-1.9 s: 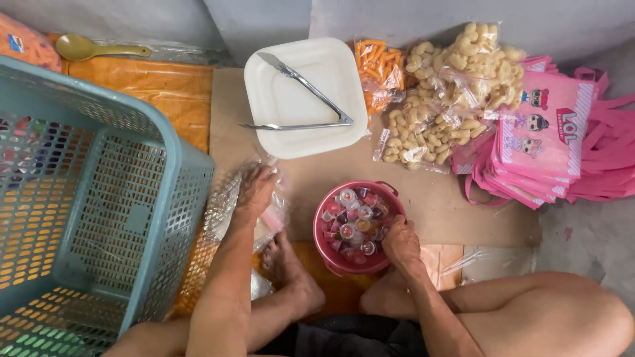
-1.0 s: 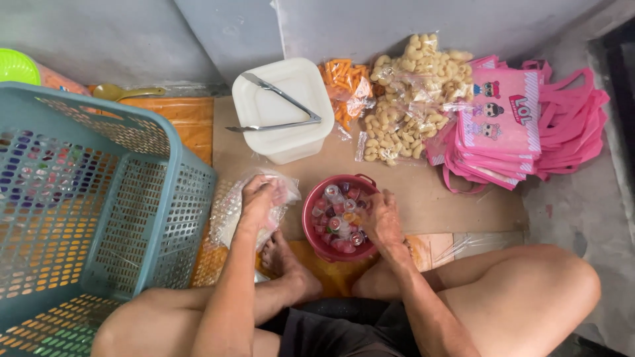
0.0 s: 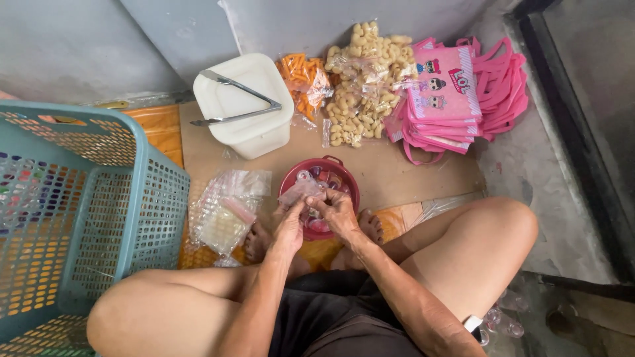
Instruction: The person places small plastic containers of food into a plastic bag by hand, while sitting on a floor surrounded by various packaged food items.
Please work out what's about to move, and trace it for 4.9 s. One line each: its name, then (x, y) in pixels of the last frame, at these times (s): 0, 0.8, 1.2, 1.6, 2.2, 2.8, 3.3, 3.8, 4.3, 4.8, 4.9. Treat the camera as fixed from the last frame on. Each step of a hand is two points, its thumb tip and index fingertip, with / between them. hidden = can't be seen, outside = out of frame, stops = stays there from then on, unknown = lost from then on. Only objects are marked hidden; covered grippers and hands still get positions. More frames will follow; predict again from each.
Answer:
small clear plastic bag: (303, 190) (313, 205) (304, 192) (278, 195) (272, 204) (281, 197) (285, 197) (293, 196) (296, 194) (292, 196) (291, 195)
red jelly cup: hidden hidden hidden hidden hidden (304, 204) (306, 196) (301, 195) (288, 191) (284, 196) (282, 194)
left hand: (310, 195)/(302, 195) (308, 213)/(305, 210) (309, 205)/(305, 198) (299, 202)/(289, 203) (289, 202)/(283, 206) (288, 193)/(295, 200) (305, 199)/(297, 193) (313, 195)/(302, 189) (301, 195)/(295, 191) (301, 198)/(288, 192) (299, 197)/(285, 192)
right hand: (306, 199)/(313, 205) (308, 227)/(305, 223) (311, 207)/(306, 203) (315, 227)/(328, 219) (313, 233)/(301, 220) (301, 208)/(300, 196) (312, 201)/(312, 192) (305, 199)/(304, 196) (320, 190)/(323, 189) (323, 220)/(325, 216) (324, 203)/(322, 199)

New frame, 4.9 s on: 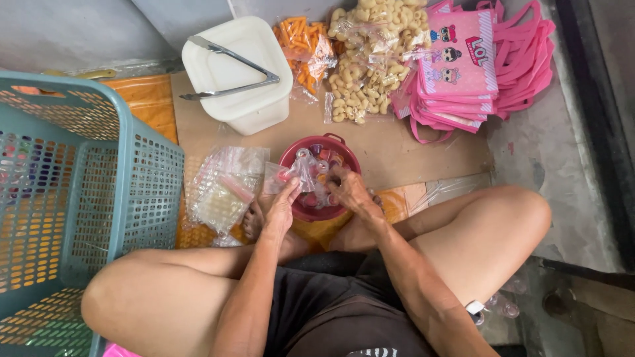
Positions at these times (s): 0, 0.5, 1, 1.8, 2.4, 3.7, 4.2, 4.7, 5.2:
small clear plastic bag: (290, 178) (286, 178) (289, 182) (291, 183) (296, 190) (290, 185) stops
red jelly cup: (281, 177) (276, 180) (284, 182) (286, 182) (286, 190) (283, 185) stops
left hand: (299, 180)/(284, 173) (297, 181)/(287, 176) (303, 186)/(291, 182) (301, 177)/(300, 176) (299, 182)/(296, 183) stops
right hand: (325, 186)/(323, 181) (306, 204)/(301, 195) (309, 183)/(311, 166) (308, 185)/(307, 174) (318, 199)/(311, 197) (317, 184)/(315, 186) (321, 181)/(316, 185) (318, 185)/(315, 181) (318, 182)/(311, 180)

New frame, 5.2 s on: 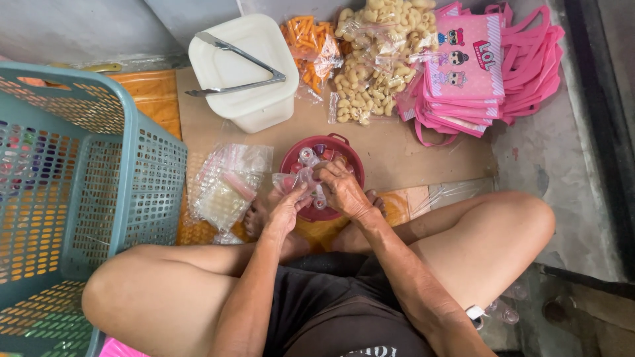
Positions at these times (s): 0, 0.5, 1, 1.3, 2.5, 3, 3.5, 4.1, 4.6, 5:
purple jelly cup: hidden (313, 177) (313, 176) (307, 177) (309, 179) (306, 181) (302, 180) (300, 183) (293, 183) (287, 184)
left hand: (311, 183)/(299, 181) (309, 184)/(299, 178) (308, 183)/(297, 179) (311, 186)/(300, 181) (308, 179)/(299, 177) (306, 179)/(298, 176) (296, 172)/(294, 174) (301, 176)/(298, 167) (305, 181)/(297, 172) (299, 186)/(288, 178)
right hand: (322, 181)/(314, 179) (308, 186)/(312, 178) (308, 185)/(316, 172) (307, 189)/(312, 180) (320, 182)/(313, 177) (308, 178)/(310, 178) (310, 178)/(311, 183) (315, 180)/(310, 175) (317, 184)/(311, 184) (339, 167)/(333, 164)

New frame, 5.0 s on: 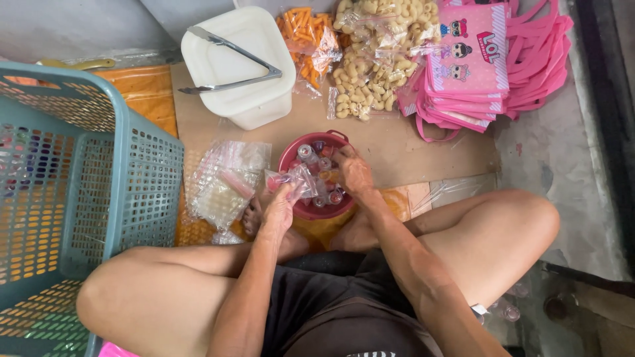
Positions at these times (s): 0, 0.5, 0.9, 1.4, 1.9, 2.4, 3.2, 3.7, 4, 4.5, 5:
small clear plastic bag: (291, 182) (289, 182) (286, 182) (286, 183) (289, 182) (287, 185) (307, 189) (311, 193) stops
red jelly cup: (274, 184) (272, 185) (272, 183) (272, 185) (274, 184) (273, 186) (296, 202) (304, 211) (306, 211) stops
purple jelly cup: (286, 182) (284, 181) (282, 180) (281, 180) (285, 179) (292, 183) (305, 192) (308, 198) (316, 194) stops
dark red jelly cup: hidden hidden hidden (328, 159) (310, 182) (299, 184) (310, 201) (318, 204) (320, 205) (323, 207) hidden
left hand: (298, 185)/(287, 176) (303, 183)/(289, 179) (298, 175)/(288, 176) (298, 174)/(290, 178) (303, 178)/(293, 175) (290, 172)/(288, 172) (297, 179)/(298, 175) (307, 178)/(305, 180) (311, 180)/(308, 180) (317, 181)/(315, 179) (315, 183)/(312, 188)
right hand: (338, 165)/(332, 162) (336, 168)/(335, 162) (339, 170)/(337, 165) (319, 169)/(319, 154) (306, 183)/(306, 174) (307, 185)/(304, 182) (321, 182)/(318, 176) (323, 180)/(327, 171) (324, 179)/(329, 167) (319, 179)/(327, 166) (327, 178)/(333, 169)

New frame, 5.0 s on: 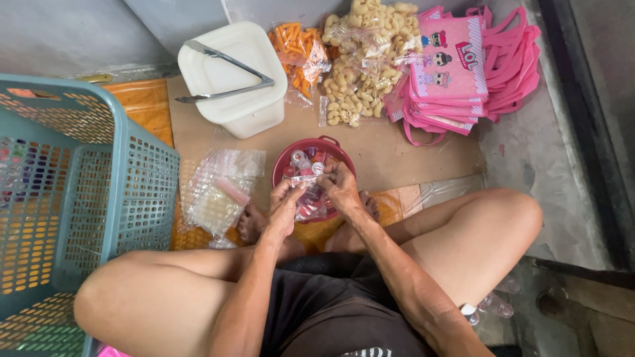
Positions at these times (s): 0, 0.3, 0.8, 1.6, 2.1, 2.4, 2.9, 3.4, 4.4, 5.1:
small clear plastic bag: (309, 193) (309, 195) (313, 194) (317, 192) (315, 193) (312, 193) (312, 192) (324, 193) (403, 156) (403, 156)
red jelly cup: (303, 211) hidden hidden hidden hidden hidden hidden hidden (395, 155) (395, 155)
purple jelly cup: (311, 197) (311, 197) (316, 199) hidden hidden hidden (311, 198) (343, 183) (404, 152) (404, 152)
dark red jelly cup: hidden hidden hidden hidden hidden hidden (327, 200) (326, 209) (405, 161) (405, 161)
left hand: (306, 183)/(304, 187) (309, 181)/(305, 181) (305, 192)/(304, 191) (306, 193)/(308, 195) (307, 179)/(306, 180) (307, 180)/(298, 176) (299, 175)/(289, 173) (308, 174)/(304, 172) (234, 172)/(223, 169) (232, 160)/(231, 158)
right hand: (318, 179)/(324, 170) (313, 183)/(322, 169) (317, 180)/(325, 171) (329, 175)/(336, 168) (313, 177)/(321, 165) (313, 181)/(318, 171) (326, 179)/(332, 170) (322, 173)/(321, 172) (372, 157)/(376, 170) (358, 142)/(376, 136)

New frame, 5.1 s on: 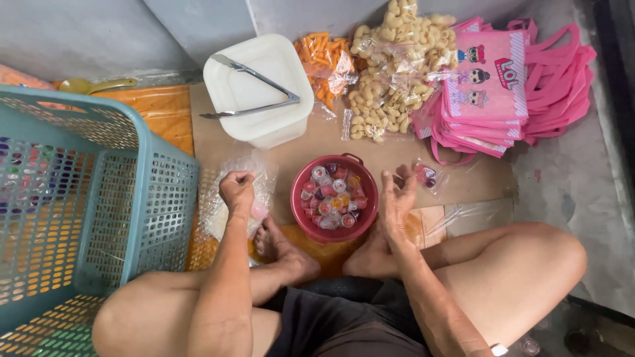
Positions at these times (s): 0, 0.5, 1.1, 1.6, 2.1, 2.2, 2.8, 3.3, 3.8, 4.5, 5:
small clear plastic bag: (254, 174) (336, 198) (330, 209) (292, 210) (295, 205) (296, 200) (308, 207) (313, 206) (317, 197) (316, 205) (306, 200)
pink jelly cup with white lid: hidden hidden hidden hidden (341, 195) (340, 193) (337, 201) (335, 198) (330, 199) (326, 199) (304, 197)
left hand: (252, 174)/(251, 172) (330, 211)/(327, 208) (334, 210)/(308, 213) (292, 194)/(295, 194) (302, 195)/(303, 194) (314, 199)/(306, 194) (321, 198)/(310, 200) (330, 201)/(318, 198) (304, 193)/(301, 198) (313, 193)/(313, 193) (316, 193)/(310, 189)
right hand: (385, 169)/(404, 164) (343, 201)/(345, 192) (348, 207)/(342, 195) (333, 214)/(329, 203) (336, 201)/(334, 189) (340, 204)/(347, 182) (335, 210)/(334, 201) (327, 210)/(328, 198) (328, 201)/(335, 189) (335, 203)/(335, 196) (352, 200)/(348, 195)

